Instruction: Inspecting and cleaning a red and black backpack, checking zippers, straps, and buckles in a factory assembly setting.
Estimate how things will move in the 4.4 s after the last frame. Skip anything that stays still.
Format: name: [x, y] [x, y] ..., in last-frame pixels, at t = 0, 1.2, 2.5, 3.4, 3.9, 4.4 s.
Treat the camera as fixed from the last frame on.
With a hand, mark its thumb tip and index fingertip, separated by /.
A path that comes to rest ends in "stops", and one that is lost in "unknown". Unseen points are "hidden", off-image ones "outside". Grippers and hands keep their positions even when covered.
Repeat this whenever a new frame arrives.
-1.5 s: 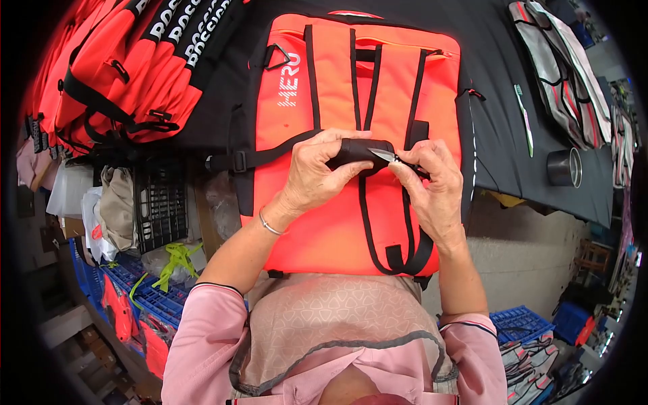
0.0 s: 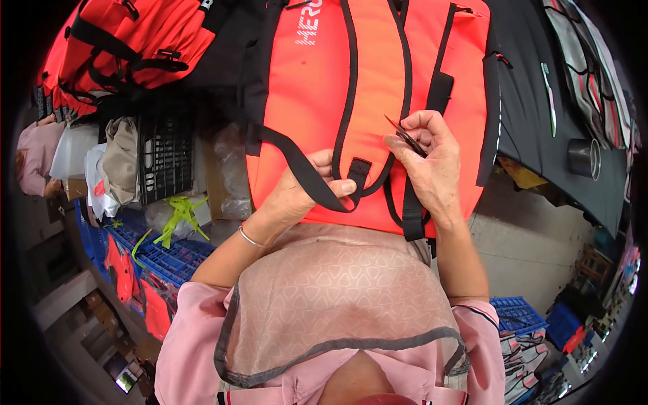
black thread snips with orange cord: [409, 139] [422, 170] [419, 166] [419, 164] [433, 143] [422, 139]
left hand: [351, 183]/[356, 158] [364, 155]/[377, 154] [366, 155]/[368, 145] [363, 151]/[373, 146] [374, 157]/[374, 132] [377, 154]/[376, 128]
right hand: [387, 139]/[405, 128] [417, 182]/[433, 165] [411, 173]/[430, 160] [410, 174]/[425, 161] [426, 147]/[430, 137] [414, 145]/[429, 134]

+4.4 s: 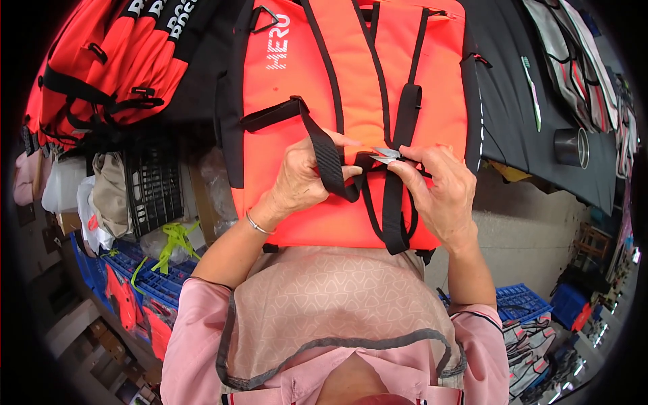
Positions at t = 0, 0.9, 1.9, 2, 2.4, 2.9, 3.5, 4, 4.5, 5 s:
black thread snips with orange cord: [401, 158] [403, 157] [419, 128] [426, 134] [387, 157] [422, 153] [403, 149] [407, 162] [421, 145] [412, 148]
left hand: [357, 174]/[354, 149] [351, 177]/[352, 158] [357, 154]/[354, 145] [355, 149]/[349, 148] [362, 143]/[357, 145] [362, 138]/[357, 133] [364, 143]/[355, 141] [369, 147]/[360, 140] stops
right hand: [393, 165]/[408, 152] [395, 159]/[401, 154] [400, 136]/[405, 126] [389, 149]/[401, 119] [402, 140]/[391, 122] [393, 141]/[398, 130] [387, 137]/[394, 136] [391, 139]/[394, 128] [389, 137]/[395, 144] [381, 139]/[387, 139]

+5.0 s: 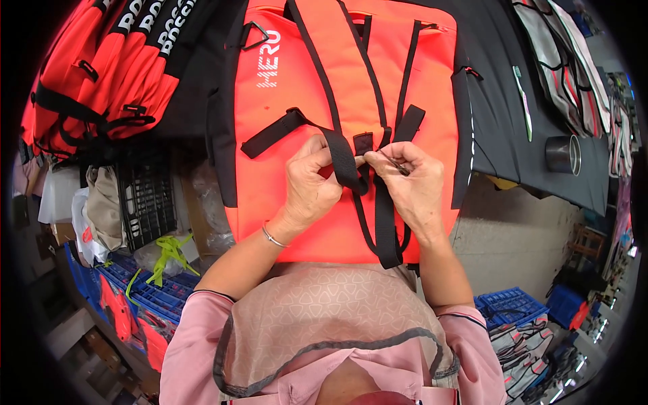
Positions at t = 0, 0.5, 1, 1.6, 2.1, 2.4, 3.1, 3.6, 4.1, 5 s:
red and black backpack: [341, 131] [342, 131] [347, 132] [346, 131] [347, 131] [345, 132] [344, 129] [344, 131] [344, 128] [364, 125]
black thread snips with orange cord: [402, 166] [412, 155] [346, 136] [368, 145] [350, 140] [398, 141] [397, 144] [401, 137] [447, 120] [537, 102]
left hand: [359, 164]/[349, 157] [358, 165]/[348, 159] [360, 151]/[360, 150] [362, 152]/[360, 151] [360, 151]/[356, 154] [353, 152]/[347, 159] [359, 175]/[361, 159] [366, 173]/[363, 159] [324, 203]/[318, 175] outside
right hand: [371, 157]/[377, 157] [381, 151]/[387, 154] [380, 141]/[371, 128] [385, 144]/[390, 128] [385, 138]/[377, 126] [413, 151]/[412, 145] [393, 158]/[409, 142] [394, 156]/[412, 141] [440, 134]/[452, 120] [493, 99]/[501, 93]

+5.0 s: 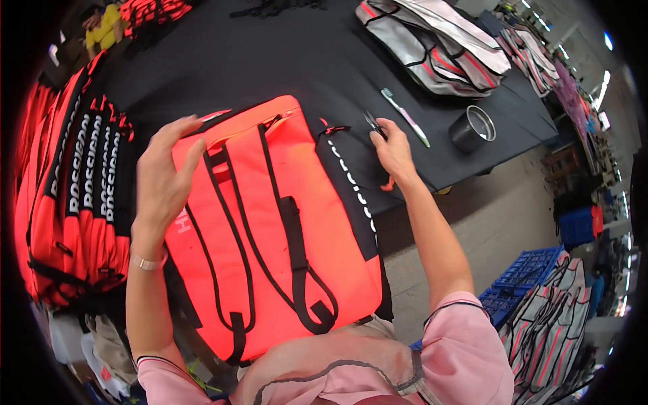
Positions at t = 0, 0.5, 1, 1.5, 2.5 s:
black thread snips with orange cord: [377, 127] [369, 116] stops
green and white toothbrush: [405, 116] [398, 102] [366, 119] [348, 114] [337, 139]
left hand: [197, 145]/[192, 125] [248, 203]/[217, 155] [269, 206]/[244, 168] [282, 117]/[272, 98] [290, 108]/[280, 111]
right hand: [372, 134]/[379, 121] [407, 114]/[409, 111] [378, 134]/[378, 134] [332, 133]/[339, 140] [322, 164]/[325, 167]

